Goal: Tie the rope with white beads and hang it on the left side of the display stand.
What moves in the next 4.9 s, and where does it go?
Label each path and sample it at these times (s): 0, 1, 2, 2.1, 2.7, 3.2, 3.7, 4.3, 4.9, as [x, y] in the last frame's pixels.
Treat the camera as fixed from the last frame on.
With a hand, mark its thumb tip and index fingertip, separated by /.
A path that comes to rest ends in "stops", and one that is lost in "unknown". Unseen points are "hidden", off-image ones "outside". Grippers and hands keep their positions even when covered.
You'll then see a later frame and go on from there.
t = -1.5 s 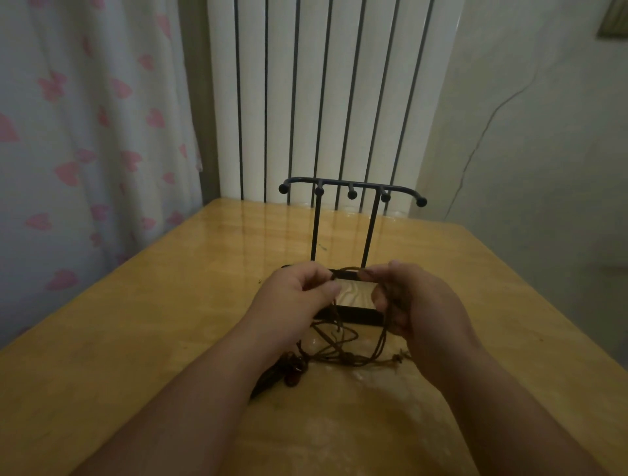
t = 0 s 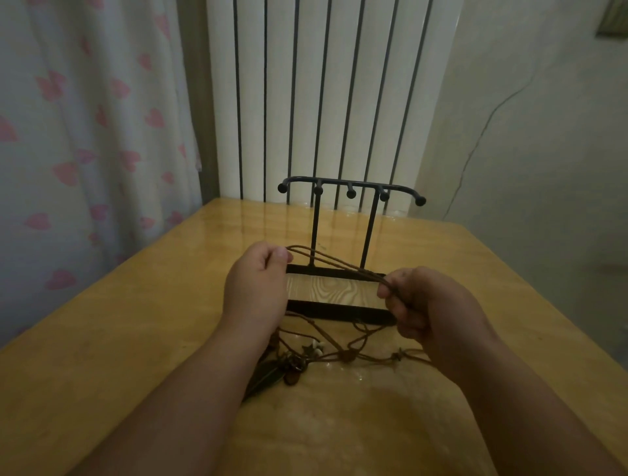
brown cord necklace with feather pendant and white bead: [329, 319] [337, 323] [339, 318] [341, 320] [338, 326] [338, 327] [334, 332] stops
left hand: [279, 243]/[294, 250] [341, 273]/[352, 282] [325, 280]/[334, 266] [336, 278]/[342, 278] [344, 280]/[349, 283] [345, 284]/[348, 289] [342, 294]/[345, 299] [342, 302]/[346, 308] [341, 306]/[345, 313]
right hand: [393, 284]/[376, 297] [371, 276]/[357, 290] [360, 282]/[354, 282] [360, 281]/[354, 282] [355, 285]/[346, 287] [353, 288]/[345, 291] [350, 300]/[345, 299] [343, 309]/[345, 309] [340, 310]/[348, 313]

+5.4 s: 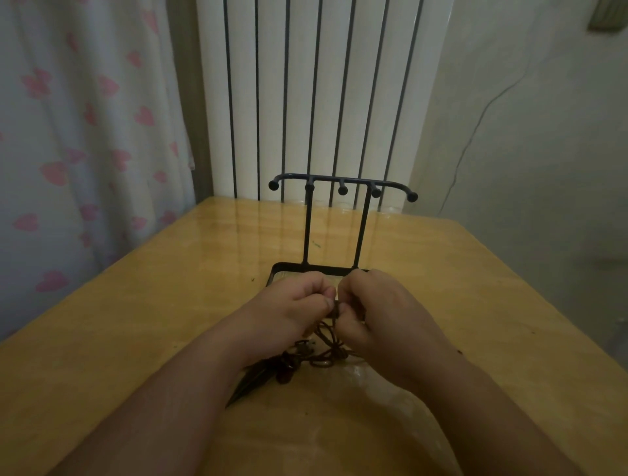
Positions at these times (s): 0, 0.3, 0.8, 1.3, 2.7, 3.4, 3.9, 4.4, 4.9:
brown cord necklace with feather pendant and white bead: [324, 336] [322, 336] [323, 338] [324, 341] [318, 343] stops
left hand: [334, 302]/[339, 313] [334, 294]/[340, 306] [335, 295]/[342, 309] [335, 294]/[340, 308] [337, 296]/[339, 309] [334, 284]/[341, 296] [333, 295]/[337, 302] [336, 300]/[338, 307] [331, 291]/[335, 303]
right hand: [333, 312]/[341, 315] [337, 304]/[342, 309] [336, 309]/[341, 310] [340, 303]/[344, 309] [332, 305]/[342, 311] [341, 298]/[341, 302] [337, 302]/[336, 302] stops

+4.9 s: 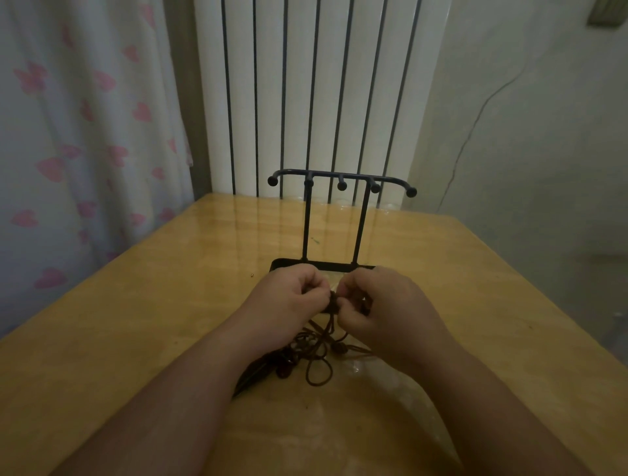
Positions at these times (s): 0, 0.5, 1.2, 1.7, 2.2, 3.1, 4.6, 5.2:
brown cord necklace with feather pendant and white bead: [316, 340] [314, 342] [316, 333] [316, 333] [317, 327] [318, 320] [324, 312] [319, 321]
left hand: [331, 286]/[335, 298] [329, 292]/[332, 302] [325, 281]/[336, 295] [329, 280]/[338, 289] [323, 269]/[333, 284] [322, 264]/[334, 277] [315, 266]/[324, 274] [318, 268]/[325, 276]
right hand: [336, 299]/[335, 300] [330, 303]/[332, 302] [340, 283]/[337, 290] [338, 288]/[335, 293] [340, 274]/[335, 281] [347, 276]/[341, 284] [383, 263]/[366, 260] [335, 286]/[331, 284]

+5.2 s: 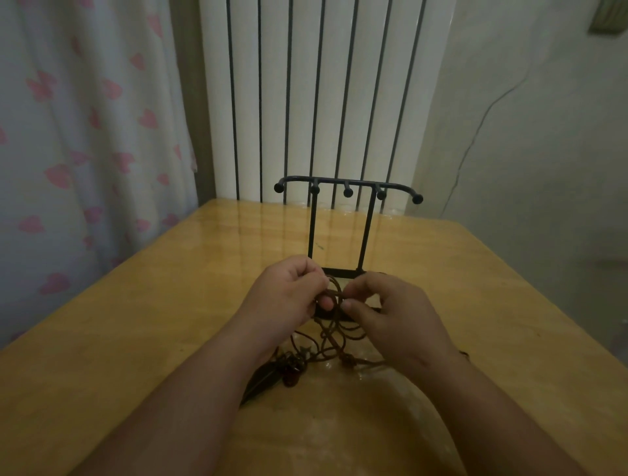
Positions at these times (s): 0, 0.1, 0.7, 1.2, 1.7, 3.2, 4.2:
brown cord necklace with feather pendant and white bead: [326, 329] [327, 327] [327, 325] [331, 319] [335, 310] [325, 304] [350, 283]
left hand: [325, 275]/[332, 283] [321, 273]/[329, 284] [327, 273]/[333, 281] [320, 276]/[329, 287] [314, 276]/[325, 289] [296, 246]/[310, 240] [298, 262]/[307, 249]
right hand: [342, 294]/[338, 292] [349, 288]/[345, 292] [364, 287]/[361, 256] [383, 260]/[370, 265] [421, 249]/[406, 249] [359, 313]/[342, 320] [401, 257]/[390, 272]

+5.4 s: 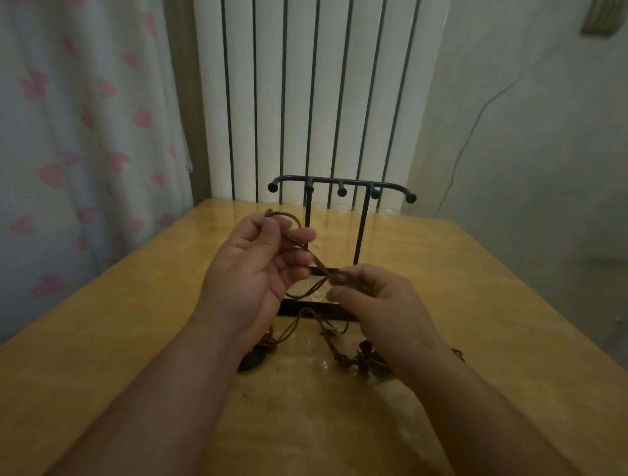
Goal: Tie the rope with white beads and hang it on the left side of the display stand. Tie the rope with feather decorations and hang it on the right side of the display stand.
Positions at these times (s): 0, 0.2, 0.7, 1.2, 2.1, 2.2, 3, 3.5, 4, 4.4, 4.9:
brown cord necklace with feather pendant and white bead: [326, 277] [331, 272] [357, 284] [355, 310] [344, 310] [341, 320] [339, 299] [351, 273] [344, 254] [341, 249] [348, 234]
left hand: [274, 220]/[293, 222] [253, 216]/[271, 215] [297, 274]/[293, 269] [353, 305]/[358, 302] [289, 255]/[310, 249] [296, 256]/[316, 251] [287, 244]/[289, 239] [261, 184]/[272, 187] [252, 168]/[260, 172] [263, 189]/[270, 184] [280, 186]/[291, 181]
right hand: [330, 284]/[327, 276] [356, 273]/[355, 272] [374, 261]/[355, 267] [366, 261]/[350, 264] [359, 273]/[351, 295] [345, 286]/[350, 288] [331, 255]/[318, 272] [341, 185]/[326, 197] [323, 149]/[316, 164] [323, 142]/[319, 156] [335, 151]/[351, 160]

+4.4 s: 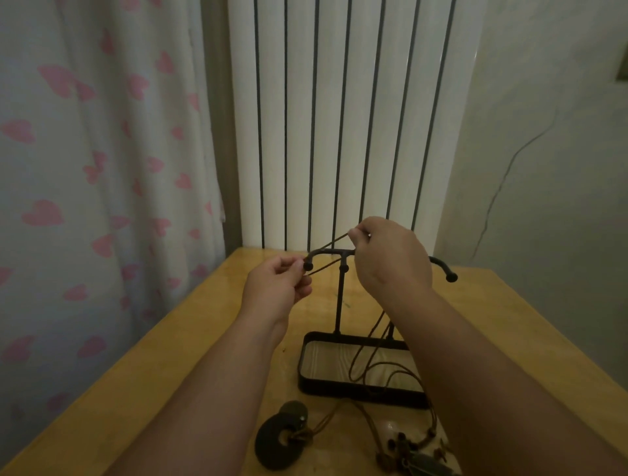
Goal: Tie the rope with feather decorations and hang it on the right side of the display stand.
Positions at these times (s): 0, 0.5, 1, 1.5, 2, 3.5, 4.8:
brown cord necklace with feather pendant and white bead: [378, 329] [385, 314] [399, 309] [401, 302] [432, 307] [358, 320] [303, 324]
left hand: [297, 263]/[304, 257] [315, 263]/[324, 255] [318, 260]/[328, 258] [317, 259]/[326, 255] [314, 258]/[324, 254] [357, 292]/[365, 301] [298, 259]/[306, 262]
right hand: [357, 222]/[353, 232] [369, 228]/[385, 235] [408, 223]/[424, 238] [427, 202]/[412, 212] [440, 221]/[435, 236] [403, 283]/[425, 274] [419, 254]/[406, 272]

